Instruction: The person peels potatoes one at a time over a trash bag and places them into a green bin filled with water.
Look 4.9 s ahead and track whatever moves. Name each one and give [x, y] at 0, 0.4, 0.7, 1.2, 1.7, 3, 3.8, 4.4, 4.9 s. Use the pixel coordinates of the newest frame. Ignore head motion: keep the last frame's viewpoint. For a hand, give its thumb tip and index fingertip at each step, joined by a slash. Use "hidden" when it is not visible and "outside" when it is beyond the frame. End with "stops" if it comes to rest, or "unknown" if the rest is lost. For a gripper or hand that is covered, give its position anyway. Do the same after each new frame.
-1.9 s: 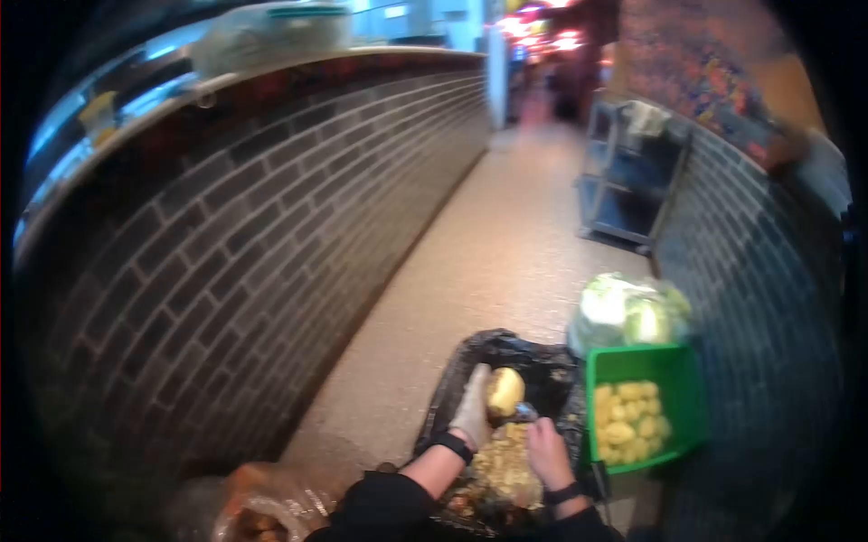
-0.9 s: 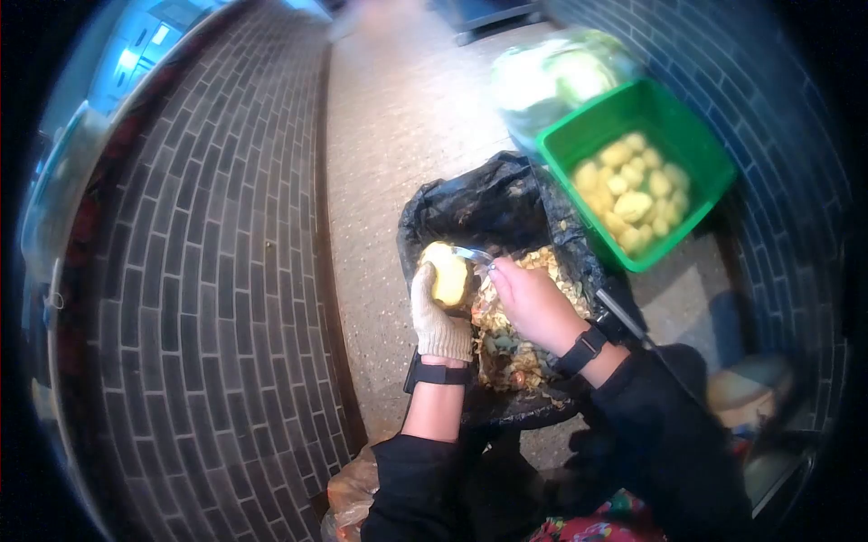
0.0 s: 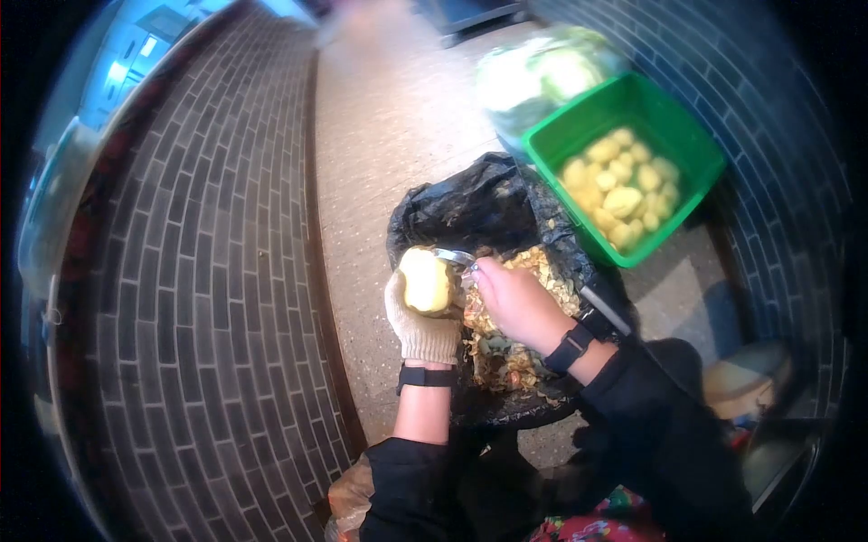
partly peeled potato: [426, 282] [394, 287] [412, 280] [420, 290] [405, 277] [416, 273] [433, 278] [420, 272] [411, 280]
metal vegetable peeler: [460, 262] [431, 326] [457, 263] [450, 275] [457, 270] [457, 258] [459, 258] [462, 254] [441, 309]
left hand: [393, 272]/[427, 258] [362, 286]/[393, 267] [372, 277]/[404, 256] [383, 282]/[408, 264] [369, 277]/[397, 256] [372, 275]/[415, 261] [413, 269]/[432, 260] [400, 267]/[416, 258] [395, 275]/[413, 271]
right hand: [475, 277]/[480, 277] [445, 341]/[453, 336] [472, 282]/[475, 278] [462, 299]/[469, 294] [472, 289]/[479, 285] [472, 279]/[478, 272] [471, 282]/[481, 279] [475, 280]/[483, 273] [458, 329]/[466, 319]

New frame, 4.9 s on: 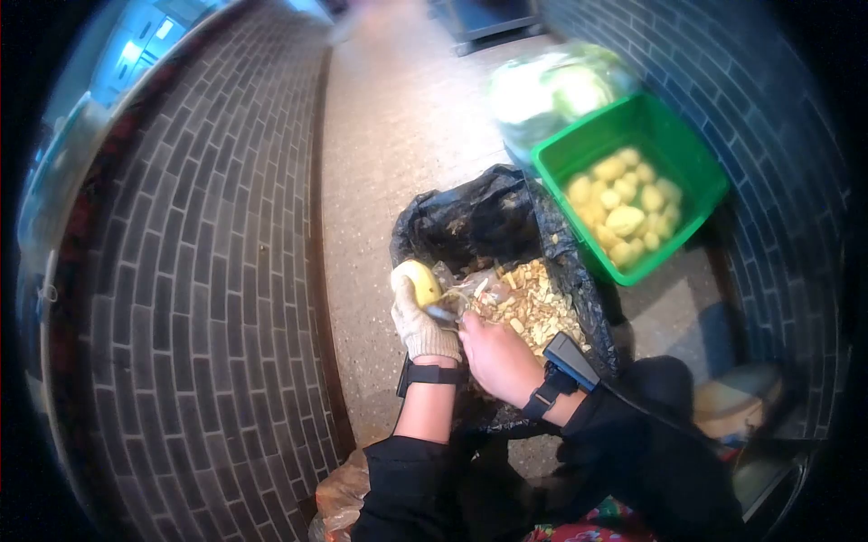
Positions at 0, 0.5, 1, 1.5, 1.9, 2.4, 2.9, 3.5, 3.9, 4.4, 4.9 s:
partly peeled potato: [416, 285] [437, 275] [397, 279] [440, 279] [433, 282] [399, 278] [426, 278] [442, 281] [425, 280] [443, 279] [441, 289]
metal vegetable peeler: [446, 316] [471, 264] [448, 300] [474, 251] [464, 270] [447, 297] [463, 260] [475, 255] [461, 285] [478, 258] [474, 276]
left hand: [402, 279]/[419, 276] [422, 272]/[424, 266] [368, 275]/[400, 262] [411, 268]/[437, 256] [424, 268]/[436, 259] [374, 271]/[401, 261] [415, 269]/[417, 251] [420, 266]/[425, 255] [398, 267]/[409, 263] [432, 267]/[421, 252] [439, 277]/[423, 264]
right hand: [462, 336]/[471, 327] [485, 284]/[490, 286] [465, 318]/[472, 316] [489, 266]/[494, 268] [479, 288]/[485, 284] [463, 317]/[470, 313] [479, 282]/[484, 278] [491, 275]/[497, 271] [473, 313]/[482, 309] [497, 276]/[503, 274] [487, 296]/[498, 295]

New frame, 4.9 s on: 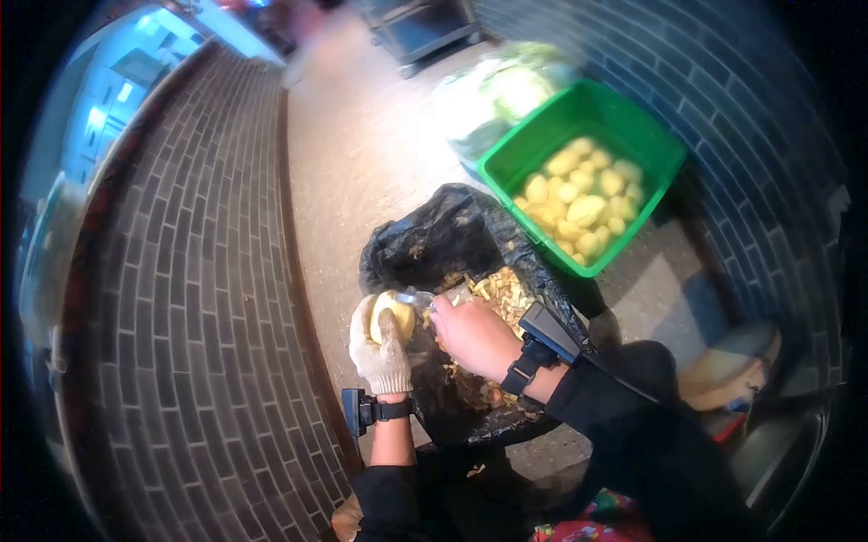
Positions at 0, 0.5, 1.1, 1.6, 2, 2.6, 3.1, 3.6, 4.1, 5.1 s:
partly peeled potato: [392, 318] [371, 322] [364, 313] [387, 313] [390, 314] [377, 305] [389, 306] [398, 305] [380, 308] [407, 306]
metal vegetable peeler: [419, 301] [418, 301] [403, 340] [418, 284] [417, 297] [413, 291] [419, 302] [422, 278] [410, 318] [417, 281]
left hand: [386, 309]/[373, 298] [327, 312]/[365, 296] [336, 307]/[350, 297] [360, 307]/[387, 294] [388, 306]/[382, 297] [347, 306]/[366, 293] [372, 300]/[381, 292] [382, 300]/[384, 287] [366, 302]/[368, 298] [379, 299]/[401, 289]
right hand: [434, 318]/[446, 314] [436, 320]/[446, 316] [421, 352]/[429, 347] [434, 296]/[441, 293] [433, 315]/[440, 308] [430, 312]/[439, 308] [432, 320]/[442, 316] [438, 291]/[449, 290] [426, 332]/[436, 325] [435, 289]/[443, 291]

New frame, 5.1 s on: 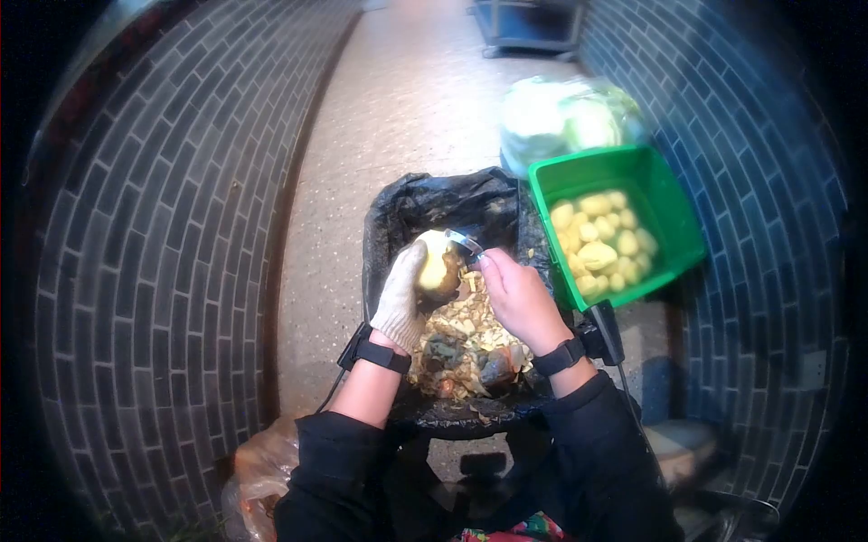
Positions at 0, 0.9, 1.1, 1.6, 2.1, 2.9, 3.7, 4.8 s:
partly peeled potato: [437, 264] [402, 262] [393, 258] [432, 261] [394, 247] [433, 269] [424, 275] [411, 266]
metal vegetable peeler: [467, 244] [434, 279] [418, 309] [467, 252] [430, 283] [495, 264] [451, 278] [446, 257]
left hand: [414, 244]/[436, 244] [391, 245]/[401, 247] [381, 242]/[385, 245] [421, 245]/[416, 238] [368, 237]/[391, 235] [426, 254]/[448, 261] [410, 252]/[412, 252] [379, 238]/[412, 240]
right hand: [484, 260]/[485, 266] [445, 304]/[453, 302] [430, 323]/[439, 322] [479, 270]/[482, 276] [448, 303]/[454, 307] [499, 272]/[503, 261] [470, 303]/[474, 288] [462, 282]/[461, 274]

